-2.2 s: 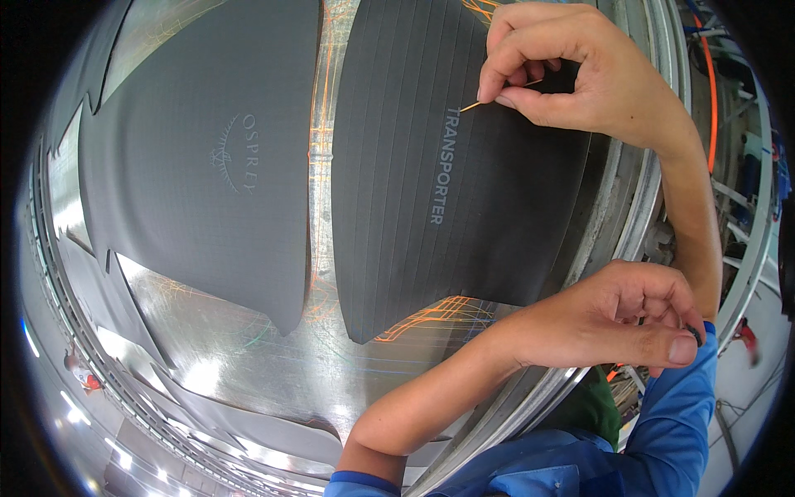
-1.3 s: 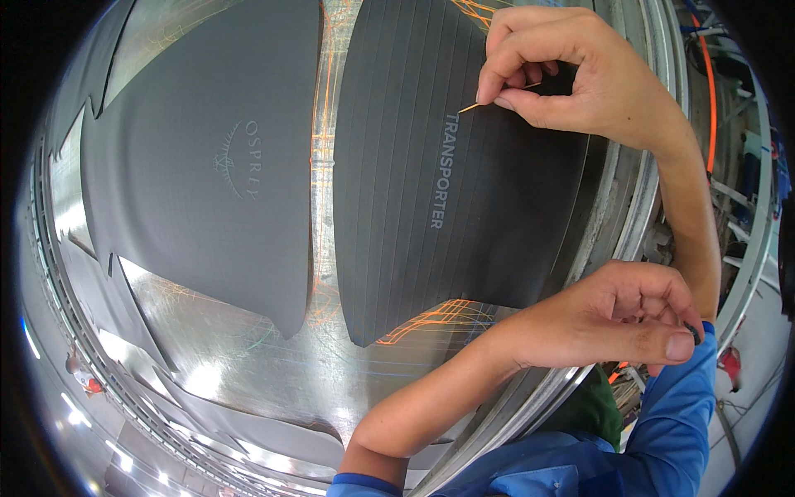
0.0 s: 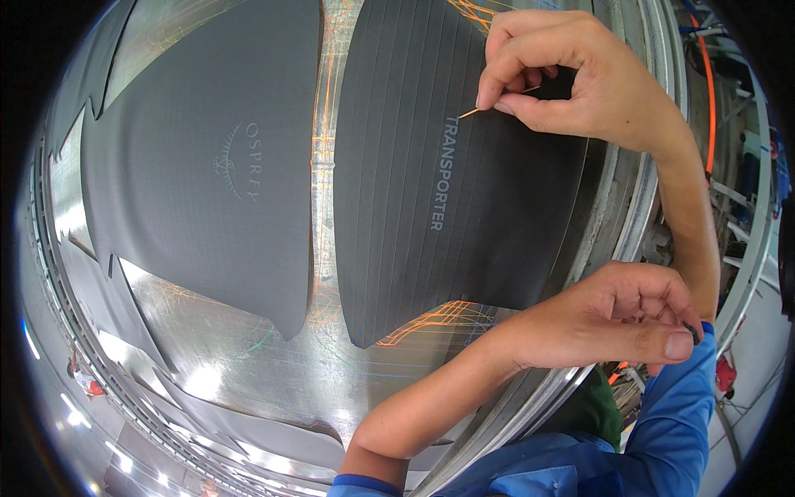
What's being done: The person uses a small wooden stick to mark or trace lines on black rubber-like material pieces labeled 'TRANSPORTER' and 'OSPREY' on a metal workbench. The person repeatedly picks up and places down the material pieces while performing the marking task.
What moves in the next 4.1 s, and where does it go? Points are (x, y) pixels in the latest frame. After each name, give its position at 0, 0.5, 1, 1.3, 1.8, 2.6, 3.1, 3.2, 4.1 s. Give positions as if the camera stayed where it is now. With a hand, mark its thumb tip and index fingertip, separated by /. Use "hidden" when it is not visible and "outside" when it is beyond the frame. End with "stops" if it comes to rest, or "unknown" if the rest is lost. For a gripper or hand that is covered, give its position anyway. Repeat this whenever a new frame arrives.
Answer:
small wooden stick: (489, 106) (490, 107) (632, 23) (675, 7) hidden hidden hidden hidden hidden
left hand: (684, 351)/(693, 331) (685, 349)/(694, 331) (678, 296)/(689, 295) (663, 283)/(677, 275) (665, 297)/(672, 276) (665, 280)/(672, 265) (657, 244)/(665, 240) (653, 243)/(660, 239) (653, 243)/(665, 227)
right hand: (511, 106)/(491, 100) (514, 107)/(494, 101) (633, 1)/outside (661, 16)/outside (675, 24)/(662, 4) (685, 22)/outside (671, 14)/outside (664, 13)/outside outside/(664, 30)

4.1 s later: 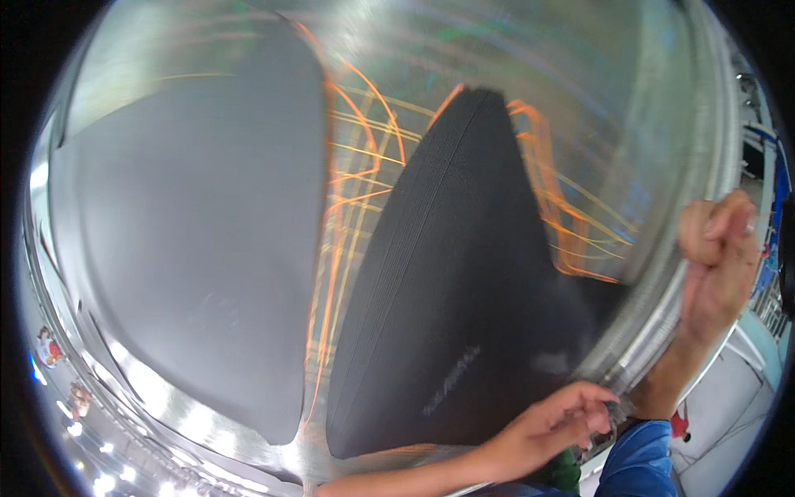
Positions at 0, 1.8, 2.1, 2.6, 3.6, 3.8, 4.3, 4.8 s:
small wooden stick: hidden (514, 402) (521, 408) (532, 418) hidden hidden (505, 392) (551, 328)
black TRANSPORTER material piece: (457, 317) (443, 321) (437, 342) (429, 339) (422, 367) stops
left hand: (593, 420)/(614, 399) (583, 435)/(603, 425) (580, 439)/(601, 428) (580, 448)/(600, 434) (578, 449)/(600, 434) (577, 451)/(599, 434) (570, 452)/(594, 438) (571, 453)/(592, 438)
right hand: (748, 211)/(713, 238) (494, 353)/(500, 366) (545, 265)/(632, 304) (504, 336)/(551, 393) (558, 281)/(622, 354) (597, 215)/(657, 289) (530, 357)/(564, 366) (577, 316)/(594, 332)

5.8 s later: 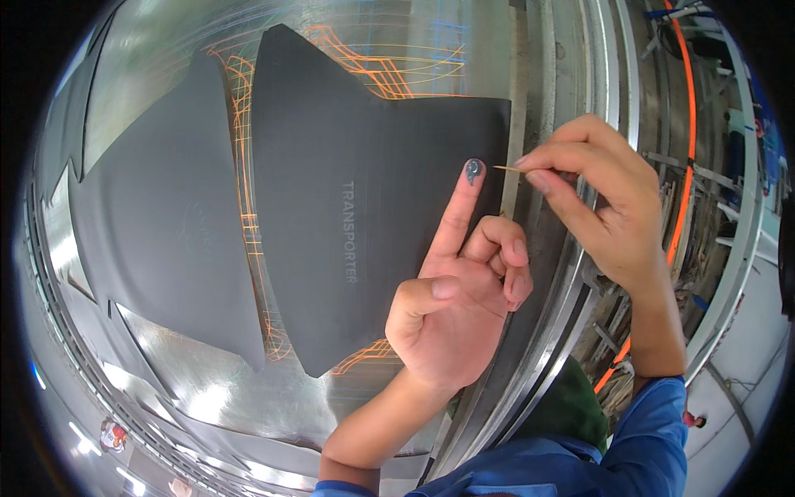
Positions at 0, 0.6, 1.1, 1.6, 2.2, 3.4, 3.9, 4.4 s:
small wooden stick: (514, 169) (495, 179) (504, 167) (396, 159) (399, 174) stops
left hand: (431, 286)/(474, 166) (432, 279)/(470, 171) (450, 281)/(481, 171) (546, 409)/(625, 358) (548, 409)/(628, 366) (557, 402)/(632, 365) (561, 399)/(631, 363) (564, 399)/(634, 361)
right hand: (542, 179)/(534, 164) (522, 192)/(515, 175) (538, 173)/(523, 157) (423, 162)/(407, 151) (421, 171)/(401, 166) (422, 168)/(406, 162) (425, 171)/(404, 167) (425, 173)/(403, 169)

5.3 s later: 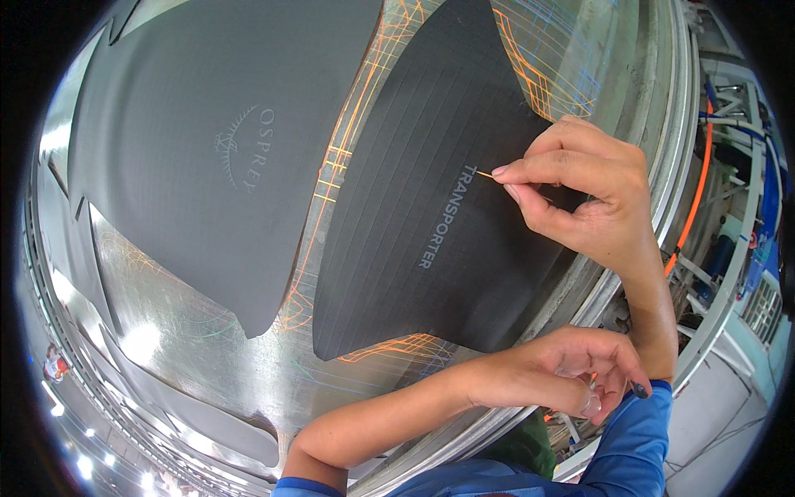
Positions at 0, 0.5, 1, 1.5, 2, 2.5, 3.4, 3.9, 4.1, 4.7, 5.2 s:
small wooden stick: (498, 178) (497, 177) (498, 177) (500, 174) (535, 129) (496, 100) (501, 4) outside outside (500, 34) (497, 80)
right hand: (520, 186)/(511, 176) (520, 184)/(511, 174) (521, 184)/(512, 174) (522, 183)/(514, 171) (564, 139)/(551, 134) (518, 94)/(513, 92) (507, 4)/outside (464, 4)/outside (530, 42)/(502, 9) (517, 89)/(472, 46) (505, 80)/(456, 31)

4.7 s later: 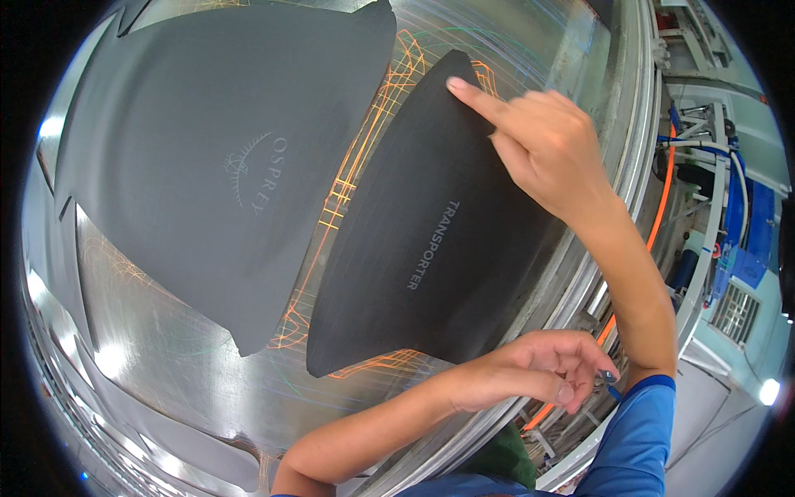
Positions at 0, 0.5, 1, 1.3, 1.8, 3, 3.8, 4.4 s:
small wooden stick: (485, 84) (478, 125) (495, 138) (496, 141) hidden hidden hidden (534, 229)
right hand: (494, 133)/(461, 94) (484, 124)/(449, 81) (493, 130)/(460, 92) (498, 130)/(464, 97) (532, 92)/(519, 83) (458, 68)/(480, 78) (551, 162)/(528, 132) (516, 222)/(504, 198)

